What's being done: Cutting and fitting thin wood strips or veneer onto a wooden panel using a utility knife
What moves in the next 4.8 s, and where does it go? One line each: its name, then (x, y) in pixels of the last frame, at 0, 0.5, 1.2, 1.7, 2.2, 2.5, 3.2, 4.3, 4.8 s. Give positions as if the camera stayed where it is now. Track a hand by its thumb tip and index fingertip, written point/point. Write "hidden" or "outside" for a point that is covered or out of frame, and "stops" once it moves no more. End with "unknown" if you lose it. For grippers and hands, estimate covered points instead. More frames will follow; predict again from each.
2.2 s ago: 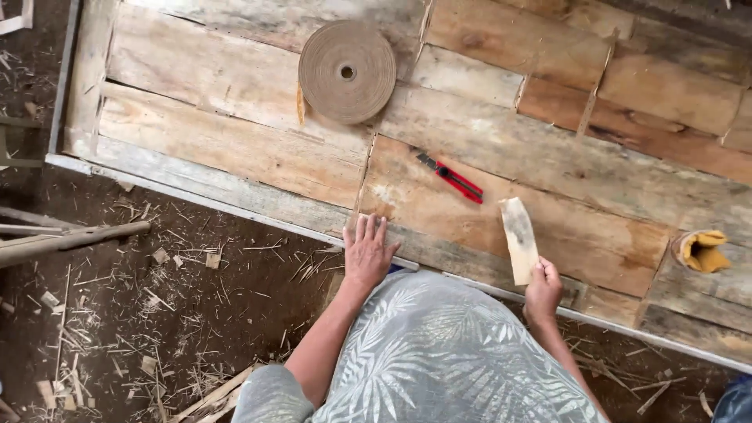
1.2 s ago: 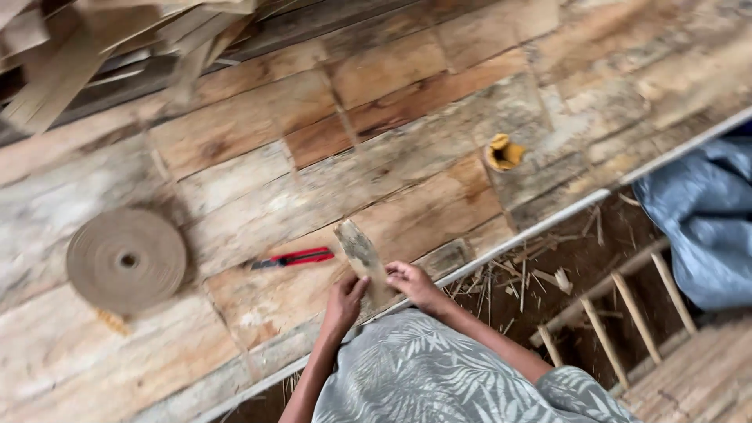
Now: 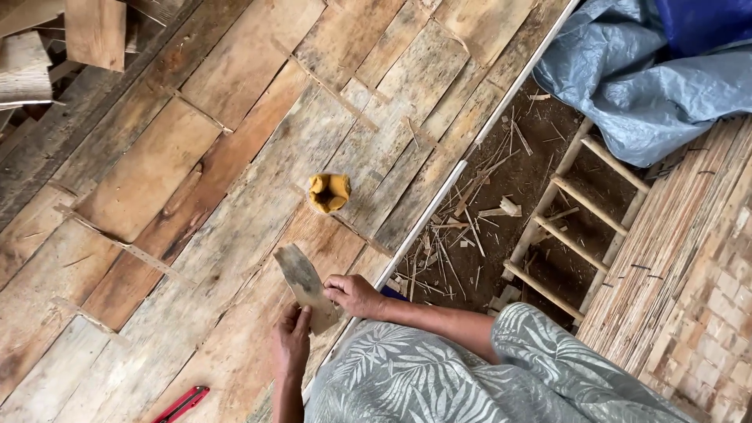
pale veneer strip with grey stain: (305, 288) (303, 286) (202, 244) (333, 259) (378, 247) (380, 247) (400, 238) (445, 171) (454, 145)
left hand: (307, 308)/(314, 300) (295, 308)/(300, 295) (254, 324)/(256, 312) (335, 303)/(333, 293) (378, 258)/(378, 255) (375, 259)/(376, 258) (394, 249)/(396, 244) (445, 179)/(450, 174) (456, 153)/(457, 150)
right hand: (324, 294)/(332, 299) (319, 296)/(320, 294) (223, 262)/(222, 262) (350, 262)/(347, 261) (400, 243)/(401, 248) (401, 240)/(401, 242) (424, 222)/(421, 224) (538, 43)/(534, 27) (530, 49)/(524, 35)

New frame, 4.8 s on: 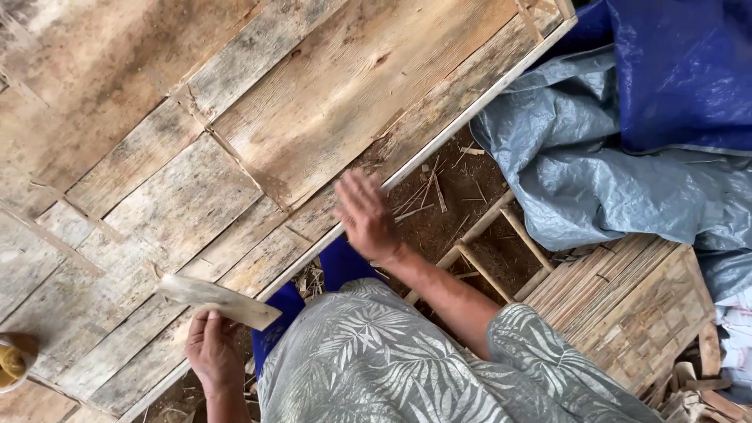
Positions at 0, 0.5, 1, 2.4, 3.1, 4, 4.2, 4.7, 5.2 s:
pale veneer strip with grey stain: (220, 301) (202, 354) outside outside hidden hidden hidden hidden hidden
left hand: (214, 315)/(221, 309) (196, 365)/(203, 356) outside outside outside outside outside outside outside
right hand: (334, 210)/(336, 184) (222, 350)/(229, 351) (95, 420)/(99, 419) outside outside outside outside outside outside

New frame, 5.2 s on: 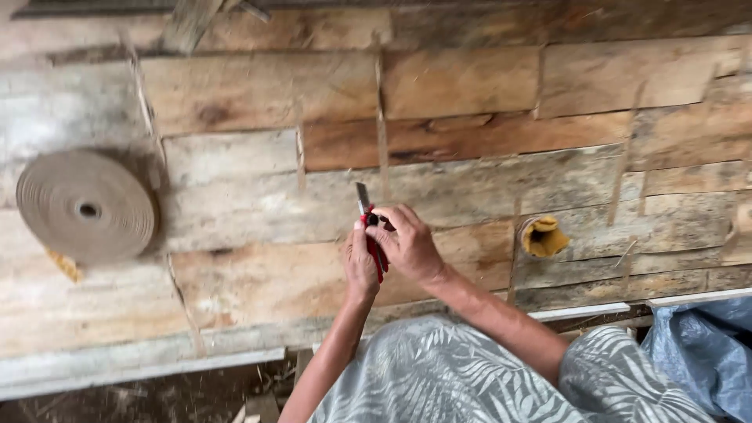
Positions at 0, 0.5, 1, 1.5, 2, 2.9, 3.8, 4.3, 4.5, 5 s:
red utility knife: (371, 233) (443, 79) outside hidden hidden outside stops
cup with yellow sponge: (543, 236) (543, 236) (543, 236) (543, 236) (543, 236) (544, 46) hidden hidden hidden hidden
left hand: (354, 220)/(375, 234) (378, 164)/(371, 141) (330, 225)/(320, 207) (334, 243)/(329, 227) (342, 240)/(338, 223) (333, 203)/(325, 188) (326, 201)/(310, 187) (325, 198)/(309, 185) (327, 197)/(311, 184) (331, 197)/(310, 185)
right hand: (369, 227)/(376, 212) (434, 107)/(435, 114) outside (598, 195)/(598, 182) (547, 258)/(550, 254) (546, 76)/(549, 71) outside outside (589, 7)/(583, 13) outside

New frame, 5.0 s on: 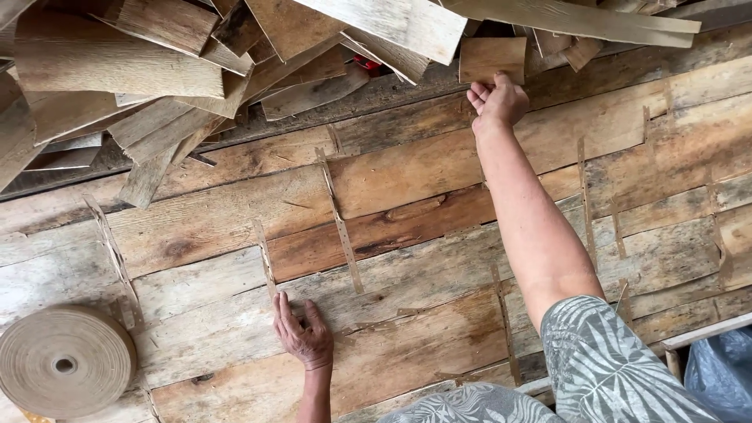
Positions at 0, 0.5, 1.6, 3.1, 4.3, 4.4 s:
narrow greyish veneer strip: (147, 176) (147, 176) (147, 176) (97, 146) (83, 137) (83, 137)
wide grey-tan veneer piece with jagged end: (157, 129) (157, 129) (157, 129) (157, 129) (171, 123) (187, 124)
left hand: (305, 302)/(281, 296) (310, 301)/(284, 293) (325, 299)/(288, 287) (226, 298)/(182, 279) stops
right hand: (497, 77)/(494, 76) (495, 73)/(491, 71) (436, 131)/(434, 137) (145, 134)/(155, 137) (199, 105)/(200, 111) (210, 111)/(218, 111)

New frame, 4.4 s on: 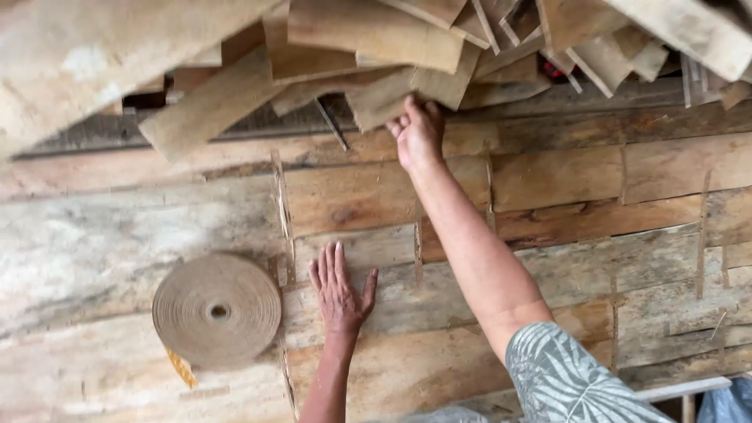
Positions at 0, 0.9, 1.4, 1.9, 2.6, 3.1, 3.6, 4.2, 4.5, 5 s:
wide grey-tan veneer piece with jagged end: (390, 98) (392, 80) stops
thin dark wood sliver: (331, 123) (344, 112) (385, 125) (342, 107) hidden hidden hidden hidden hidden hidden
long tan veneer plank: (214, 106) (214, 106) (214, 106) (214, 106) (214, 106) (222, 111) (190, 97) (186, 90) (184, 92) (182, 98)
left hand: (376, 272)/(338, 246) (374, 271)/(337, 245) (375, 270)/(338, 244) (373, 270)/(337, 245) (374, 270)/(338, 242) (371, 274)/(339, 247) (375, 278)/(343, 247) (378, 276)/(344, 245) (377, 273)/(344, 245) (379, 294)/(351, 258)
right hand: (408, 90)/(411, 91) (356, 134)/(357, 135) (442, 151)/(438, 151) (363, 118)/(365, 120) (237, 130)/(236, 134) (223, 119)/(222, 128) (212, 106)/(207, 111) (203, 100)/(204, 112) (201, 91)/(206, 99) (225, 116)/(225, 120)

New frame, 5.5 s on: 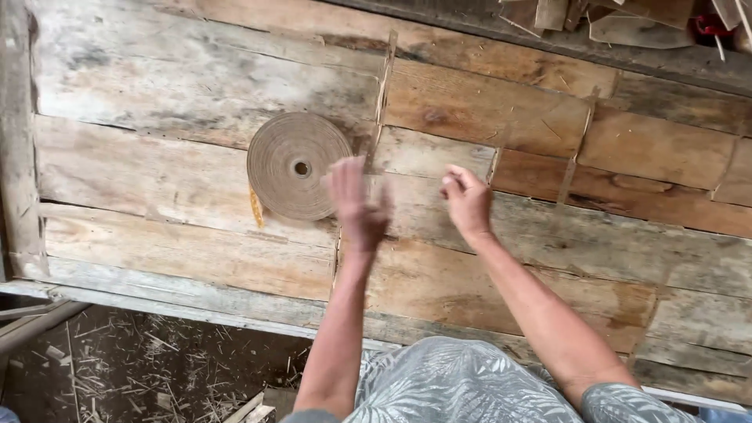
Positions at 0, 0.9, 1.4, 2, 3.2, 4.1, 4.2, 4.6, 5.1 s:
large roll of brown paper tape: (301, 168) (306, 175) (419, 122) outside hidden hidden hidden hidden hidden
left hand: (384, 181)/(358, 158) (273, 173)/(261, 185) (360, 147)/(347, 120) (391, 211)/(374, 185) (394, 207)/(375, 182) (375, 274)/(351, 252) (374, 294)/(353, 274) (494, 290)/(491, 259) (481, 281)/(474, 250)
right hand: (446, 179)/(445, 165) (346, 168)/(352, 154) (467, 127)/(471, 117) outside (575, 156)/(606, 138) (580, 360)/(588, 351) (581, 363)/(588, 354) (581, 361)/(583, 350) (583, 369)/(585, 359)

